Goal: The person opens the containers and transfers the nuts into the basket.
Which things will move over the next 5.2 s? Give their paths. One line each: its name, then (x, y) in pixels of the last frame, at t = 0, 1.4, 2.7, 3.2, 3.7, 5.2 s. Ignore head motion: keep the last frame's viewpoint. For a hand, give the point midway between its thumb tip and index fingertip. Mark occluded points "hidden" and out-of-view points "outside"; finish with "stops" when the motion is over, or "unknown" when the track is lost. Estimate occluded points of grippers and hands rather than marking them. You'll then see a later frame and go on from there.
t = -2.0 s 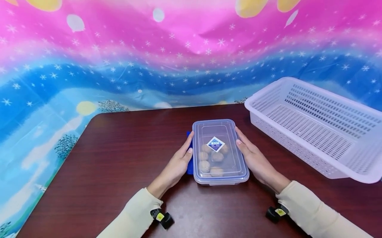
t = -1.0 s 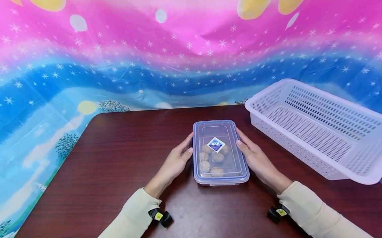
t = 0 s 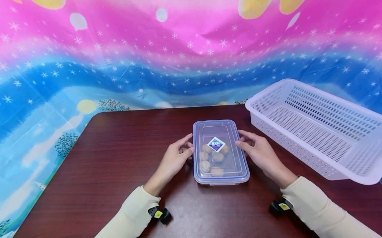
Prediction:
clear plastic lid with blue seal: (219, 150) (219, 149) (219, 146) (217, 140) (216, 132) (217, 130)
left hand: (195, 142) (197, 142) (197, 137) (193, 133) (194, 130) (189, 129)
right hand: (240, 137) (238, 140) (240, 137) (238, 133) (241, 125) (242, 128)

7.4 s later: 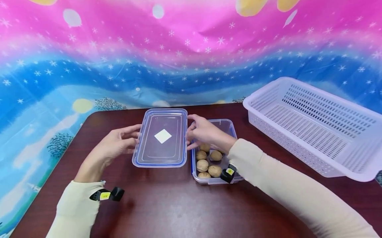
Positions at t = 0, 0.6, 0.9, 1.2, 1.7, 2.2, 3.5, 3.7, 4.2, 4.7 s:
clear plastic lid with blue seal: (162, 137) (153, 136) (151, 139) (151, 140) stops
left hand: (143, 133) (135, 130) (135, 132) (136, 135) (137, 137) (137, 135) (196, 149) (200, 152) (205, 157) (207, 159)
right hand: (188, 126) (177, 127) (173, 131) (172, 135) (172, 139) (172, 131) (203, 127) (206, 132) (209, 139) (207, 141)

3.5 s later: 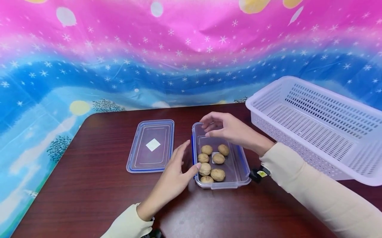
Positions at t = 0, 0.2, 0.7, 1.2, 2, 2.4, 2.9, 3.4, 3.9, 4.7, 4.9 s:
walnut: (207, 150) (207, 150) (207, 150) (207, 150) (206, 150) (206, 150) (206, 148) (211, 140) (224, 120) (268, 89) (275, 89)
left hand: (197, 152) (202, 155) (207, 161) (208, 162) unknown
right hand: (205, 129) (208, 135) (211, 141) (209, 144) (206, 149) (206, 151) (206, 148) (210, 139) (224, 119) (272, 86) (279, 87)

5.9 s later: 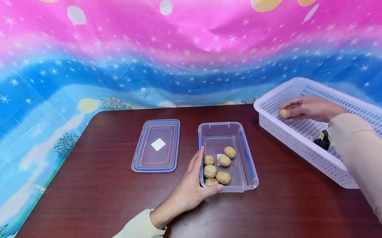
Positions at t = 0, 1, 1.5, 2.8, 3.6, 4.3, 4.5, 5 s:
right hand: (285, 112) (281, 115) (282, 116) (282, 97) (241, 126) (224, 140) (221, 143) (214, 152)

